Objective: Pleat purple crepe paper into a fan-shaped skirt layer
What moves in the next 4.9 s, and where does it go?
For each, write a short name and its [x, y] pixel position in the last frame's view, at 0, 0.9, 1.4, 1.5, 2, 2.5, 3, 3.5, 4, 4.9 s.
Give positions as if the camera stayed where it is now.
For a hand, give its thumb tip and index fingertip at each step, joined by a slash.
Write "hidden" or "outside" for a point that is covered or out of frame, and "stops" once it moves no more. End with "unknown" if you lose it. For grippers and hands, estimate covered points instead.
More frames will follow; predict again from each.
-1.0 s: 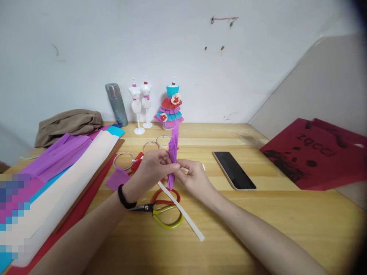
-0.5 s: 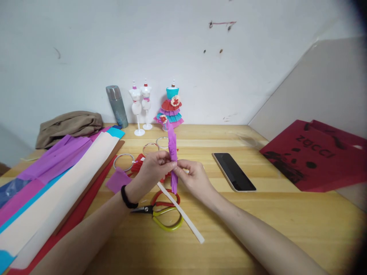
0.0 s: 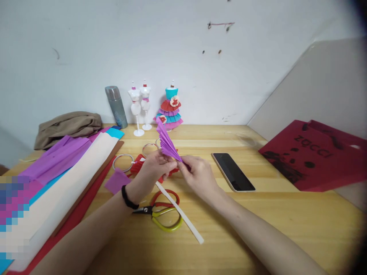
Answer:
left hand: [179, 162]/[174, 160] [167, 157]/[175, 155] [165, 162]/[176, 160] [165, 162]/[175, 161] [164, 160]/[174, 160] [165, 160]/[173, 160] [164, 159]/[171, 157] [166, 163]/[173, 161] stops

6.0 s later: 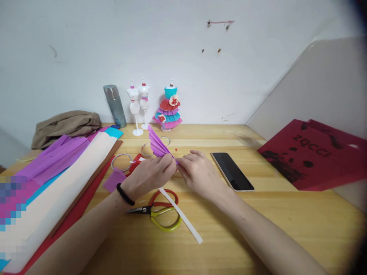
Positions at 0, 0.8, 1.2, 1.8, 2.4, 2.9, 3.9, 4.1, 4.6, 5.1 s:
pleated purple crepe paper: [167, 152] [172, 156] [172, 162] [174, 151] [173, 152] [171, 151] [170, 150] [168, 147] [170, 148] [171, 147]
left hand: [166, 165]/[169, 166] [165, 159]/[166, 164] [164, 158]/[160, 167] [159, 156]/[159, 135] [169, 156]/[161, 146] [169, 156]/[166, 154] [168, 155]/[169, 152] [163, 154]/[165, 150] stops
right hand: [178, 164]/[178, 168] [176, 161]/[175, 156] [177, 160]/[175, 164] [186, 153]/[184, 157] [186, 154]/[181, 157] [187, 153]/[184, 157] [188, 152]/[183, 153] [189, 152]/[186, 144] [189, 158]/[189, 145] [192, 155]/[191, 148]

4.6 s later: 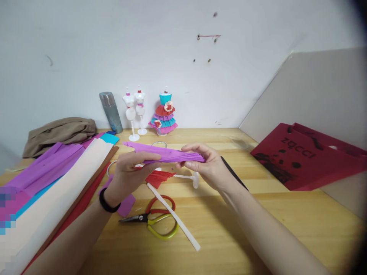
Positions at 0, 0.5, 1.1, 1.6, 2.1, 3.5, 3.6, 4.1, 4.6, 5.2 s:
left hand: [159, 162]/[162, 159] [159, 162]/[161, 157] [162, 160]/[161, 156] [163, 159]/[159, 154] [162, 158]/[154, 144] [155, 156]/[156, 152] [155, 156]/[156, 152] [154, 155]/[156, 155] [151, 155]/[156, 156] [151, 152]/[154, 153]
right hand: [183, 164]/[183, 151] [186, 161]/[185, 154] [185, 157]/[188, 153] [184, 158]/[187, 154] [185, 156]/[188, 154] stops

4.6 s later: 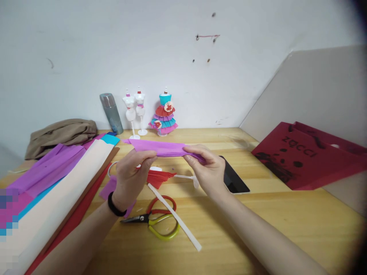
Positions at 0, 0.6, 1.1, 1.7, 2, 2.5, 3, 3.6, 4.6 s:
left hand: [152, 156]/[156, 156] [151, 153]/[155, 153] [152, 152]/[154, 147] [152, 153]/[154, 154] [153, 154]/[154, 156] [154, 155]/[156, 156] [154, 154]/[155, 146] [158, 158]/[160, 156] [155, 157]/[158, 158]
right hand: [185, 155]/[183, 150] [186, 155]/[183, 153] [183, 155]/[182, 156] [186, 155]/[184, 154] [185, 154]/[184, 154] [186, 155]/[186, 154] [183, 157]/[184, 158] stops

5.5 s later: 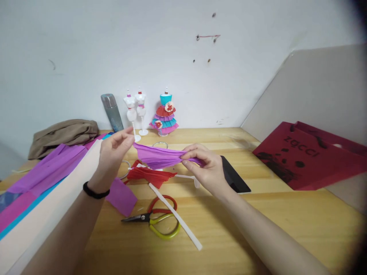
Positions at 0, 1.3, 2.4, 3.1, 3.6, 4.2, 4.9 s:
pleated purple crepe paper: [168, 157] [165, 173] [162, 174] [174, 150] [172, 152] stops
right hand: [183, 160]/[182, 162] [177, 173]/[174, 178] [174, 176]/[171, 180] [188, 154]/[188, 154] [186, 156]/[187, 155] stops

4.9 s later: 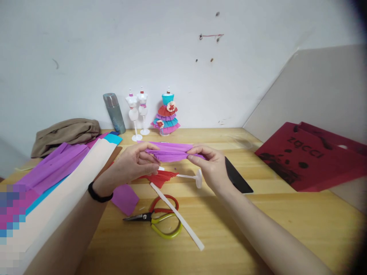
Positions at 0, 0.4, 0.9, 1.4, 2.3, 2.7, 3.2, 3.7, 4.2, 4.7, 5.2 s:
pleated purple crepe paper: [174, 152] [174, 153] [174, 154] [173, 153] [169, 152] [169, 153] [167, 158] [166, 158] [164, 151] stops
left hand: [161, 168]/[160, 155] [164, 165]/[162, 156] [169, 166]/[161, 156] [164, 158]/[160, 159] [162, 159]/[161, 161] [162, 161]/[163, 164] [166, 163]/[167, 168] [166, 164]/[167, 170] [159, 157]/[158, 158] [160, 157]/[160, 157] [161, 159]/[160, 160]
right hand: [188, 156]/[189, 155] [188, 156]/[190, 155] [188, 156]/[189, 155] [186, 157]/[187, 156] [184, 158]/[187, 156] [183, 159]/[181, 155] [179, 165]/[175, 157] [180, 165]/[177, 166] [184, 158]/[183, 155] [185, 161]/[182, 151] [183, 163]/[181, 152]

